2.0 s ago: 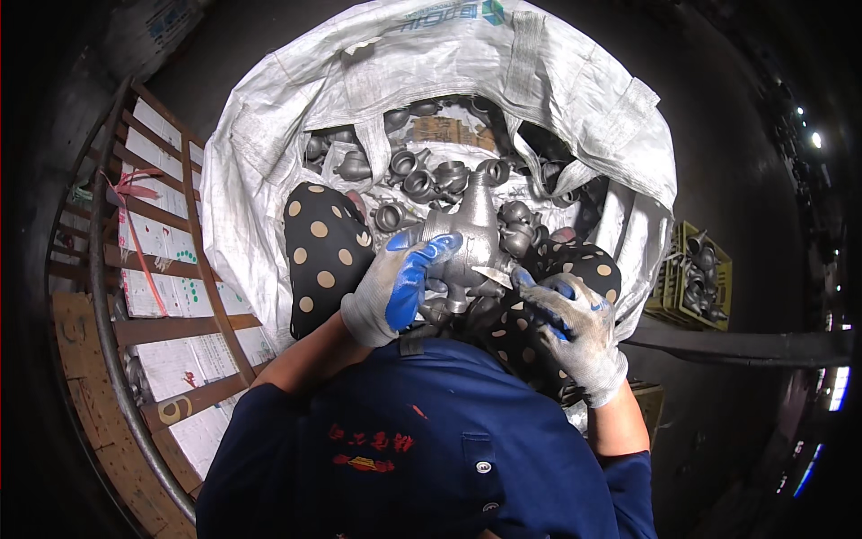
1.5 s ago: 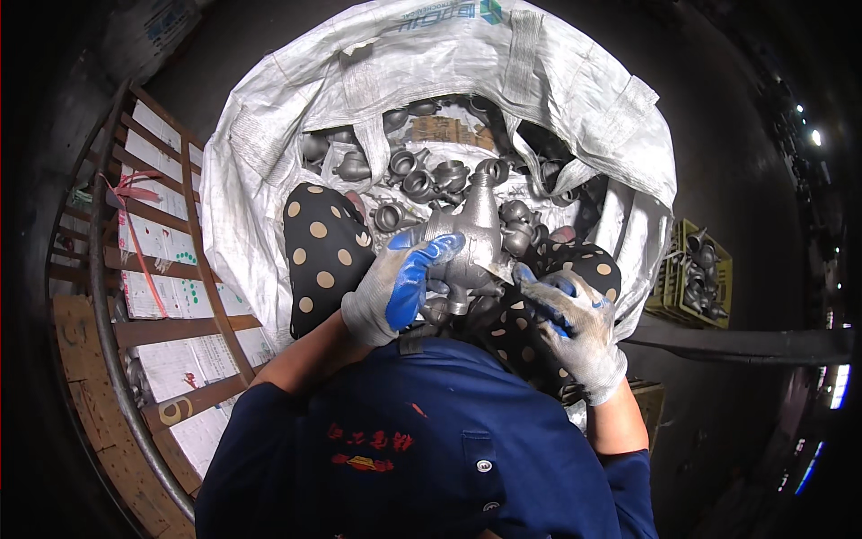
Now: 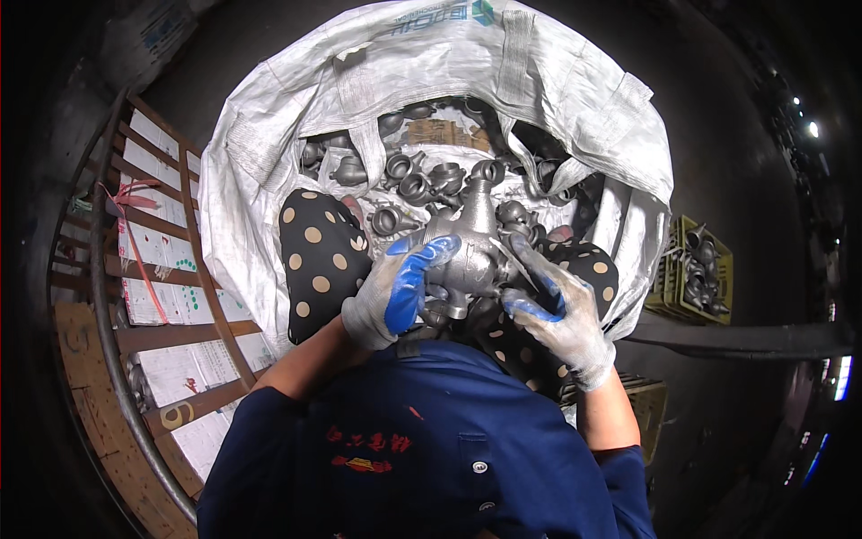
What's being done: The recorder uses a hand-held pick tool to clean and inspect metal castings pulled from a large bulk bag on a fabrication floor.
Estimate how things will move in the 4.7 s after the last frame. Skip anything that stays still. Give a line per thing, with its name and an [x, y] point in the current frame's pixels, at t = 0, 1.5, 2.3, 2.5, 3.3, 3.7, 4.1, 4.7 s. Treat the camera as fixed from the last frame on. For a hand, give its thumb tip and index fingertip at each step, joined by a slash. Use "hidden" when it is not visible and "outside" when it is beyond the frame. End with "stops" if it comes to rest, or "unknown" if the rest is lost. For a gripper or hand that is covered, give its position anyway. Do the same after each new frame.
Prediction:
grey metal valve casting: [470, 251] [474, 236] [496, 254] [487, 257] [466, 276] [451, 260] [444, 252] [441, 254]
thin flat metal pick tool: [516, 265] [563, 254] [551, 250] [545, 255] [546, 236] [527, 247] [477, 276] [468, 268]
left hand: [445, 296]/[451, 247] [452, 291]/[463, 257] [464, 289]/[473, 268] [448, 292]/[461, 272] [420, 257]/[444, 240] [444, 268]/[439, 225] [446, 283]/[417, 215] [447, 284]/[416, 217]
right hand: [514, 304]/[518, 259] [531, 282]/[516, 265] [532, 261]/[519, 241] [528, 269]/[525, 242] [506, 262]/[502, 258] [520, 267]/[523, 225] [505, 311]/[502, 274] [502, 318]/[488, 275]

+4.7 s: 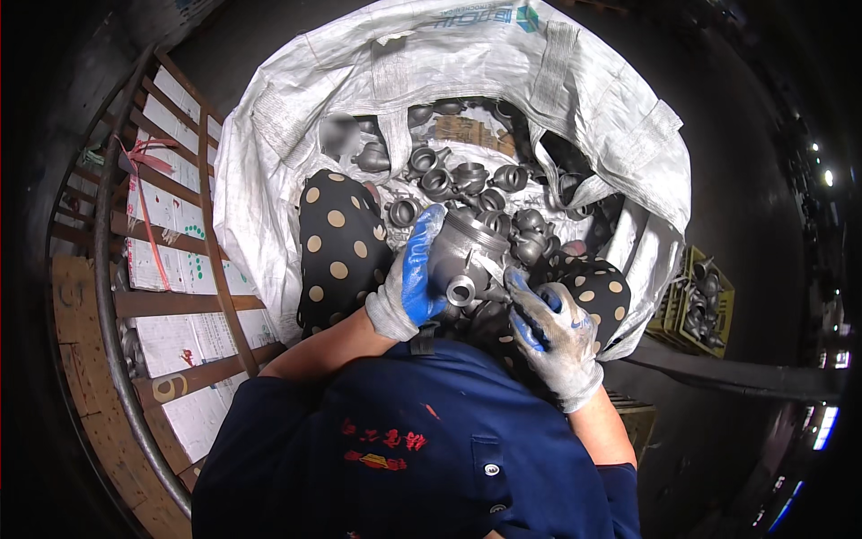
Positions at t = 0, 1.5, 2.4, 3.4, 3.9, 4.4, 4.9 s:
thin flat metal pick tool: [494, 272] [510, 270] [505, 274] [511, 284] [509, 271] [505, 278] [507, 285]
left hand: [470, 285]/[448, 214] [469, 296]/[442, 222] [459, 270]/[455, 218] [444, 237]/[470, 226] [471, 292]/[443, 218] [471, 288]/[441, 217] [467, 289]/[456, 222]
right hand: [520, 325]/[514, 281] [531, 322]/[527, 283] [529, 321]/[525, 289] [533, 306]/[522, 285] [527, 319]/[528, 280] [527, 323]/[523, 288] [534, 324]/[529, 292]

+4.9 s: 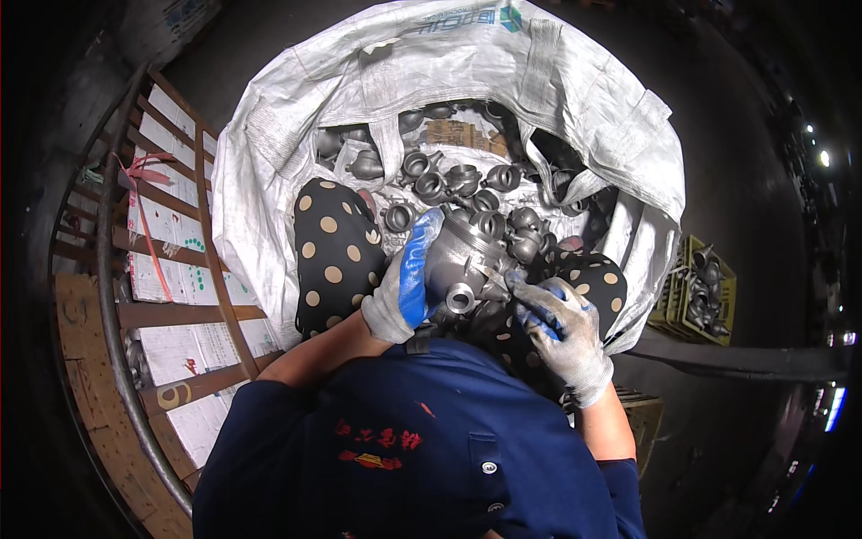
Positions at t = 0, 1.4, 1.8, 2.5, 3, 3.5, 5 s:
thin flat metal pick tool: [498, 280] [565, 280] [526, 258] [518, 255] [554, 250] [548, 276] [551, 257]
left hand: [460, 287]/[445, 221] [468, 294]/[455, 232] [471, 304]/[459, 228] [470, 286]/[464, 230] [449, 253]/[467, 223] [436, 243]/[435, 213] [405, 218]/[437, 213]
right hand: [528, 318]/[520, 287] [526, 308]/[541, 261] [497, 295]/[497, 257] [488, 292]/[493, 253] [514, 278]/[515, 248] [507, 295]/[513, 261] [532, 272]/[516, 278]

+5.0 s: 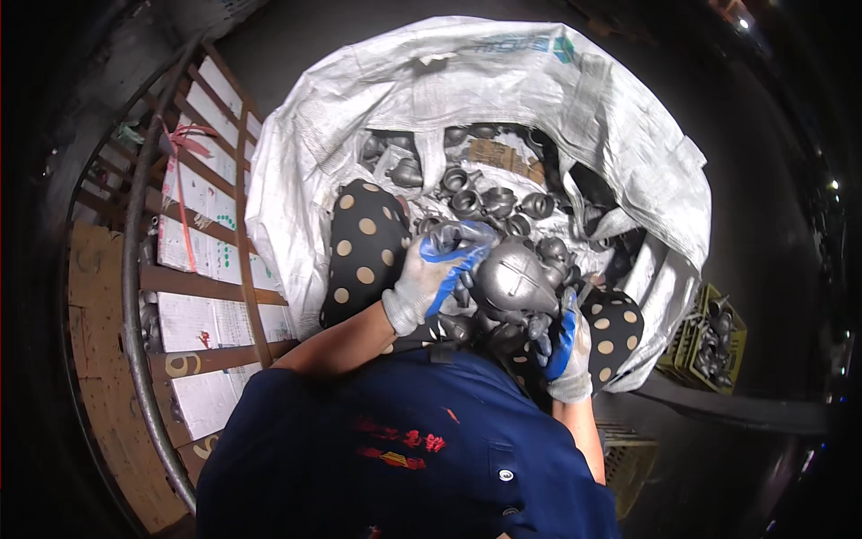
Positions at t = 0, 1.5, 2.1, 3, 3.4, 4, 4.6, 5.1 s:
grey metal valve casting: [516, 280] [574, 485] [562, 486] [564, 485] [564, 487] hidden hidden hidden
thin flat metal pick tool: [583, 294] hidden hidden hidden hidden [646, 394] [602, 311] [606, 299]
grey metal valve casting: hidden [433, 282] [433, 282] [433, 282] [433, 282] [428, 293] [424, 302] [463, 254]
left hand: [457, 234]/[484, 234] [464, 209]/[474, 204] [445, 252]/[443, 252] [438, 254]/[438, 254] [444, 257]/[444, 257] [446, 243]/[448, 246] [441, 284]/[423, 282] [460, 258]/[466, 250]
right hand: [564, 306]/[547, 309] [567, 479]/[574, 474] [549, 474]/[557, 470] [552, 468]/[560, 463] [552, 473]/[558, 468] [628, 420]/[629, 402] [601, 335]/[597, 312] [593, 317]/[581, 297]

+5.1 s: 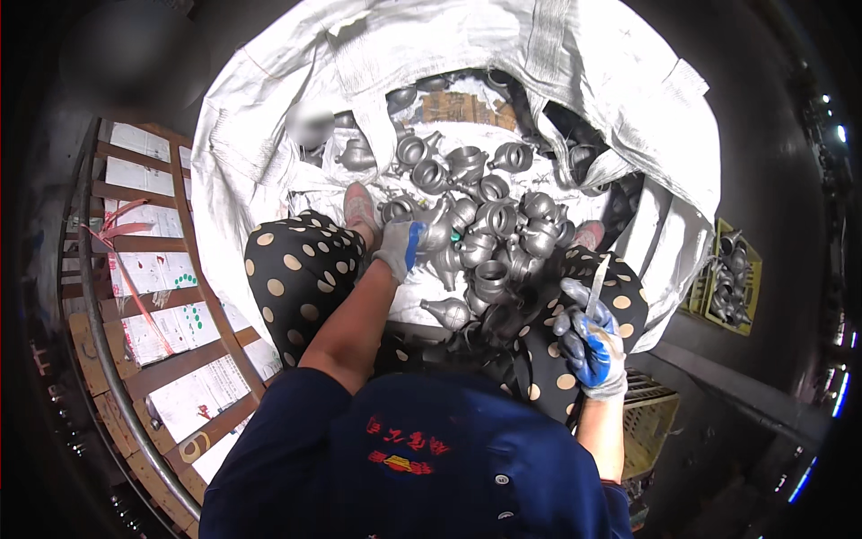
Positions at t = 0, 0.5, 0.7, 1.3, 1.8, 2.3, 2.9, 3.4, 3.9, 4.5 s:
thin flat metal pick tool: [597, 288] [563, 287] [559, 307] [584, 330] [550, 303] [557, 310] [484, 321] [481, 317] [469, 340] [496, 334]
grey metal valve casting: [431, 232] [496, 255] [503, 270] [478, 323] [492, 343] [477, 278] [459, 251] [457, 251] [462, 264] [467, 256]
left hand: [427, 241]/[432, 229] [465, 306]/[473, 274] [467, 312]/[476, 281] [440, 351]/[466, 321] [466, 364]/[494, 334] [446, 310]/[470, 299] [444, 338]/[457, 319] [435, 345]/[455, 320] [440, 353]/[454, 326] [450, 351]/[463, 326]
right hand: [581, 317]/[566, 287] [520, 311]/[529, 268] [502, 331]/[513, 287] [526, 357]/[534, 298] [517, 360]/[505, 312] [560, 345]/[564, 294] [521, 385]/[514, 345] [509, 374]/[503, 346] [520, 390]/[507, 362] [528, 389]/[522, 355]

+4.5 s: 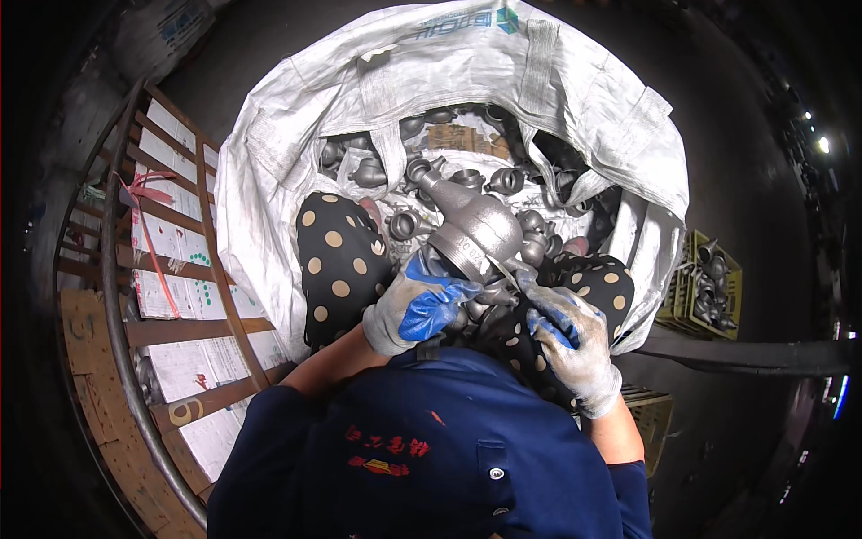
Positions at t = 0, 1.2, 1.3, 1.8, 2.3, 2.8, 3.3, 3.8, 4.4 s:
thin flat metal pick tool: [506, 274] [506, 284] [507, 274] [503, 269] [503, 281] [499, 287] [524, 277] [527, 279] [521, 282]
grey metal valve casting: [475, 232] [477, 234] [477, 233] [472, 229] [471, 231] [473, 233] [477, 236] [477, 258] [475, 263]
left hand: [463, 308]/[475, 282] [465, 302]/[479, 276] [465, 304]/[477, 283] [467, 298]/[475, 271] [467, 310]/[479, 285] [463, 312]/[480, 289] [460, 288]/[473, 255] [446, 278]/[460, 249] [450, 275]/[463, 256]

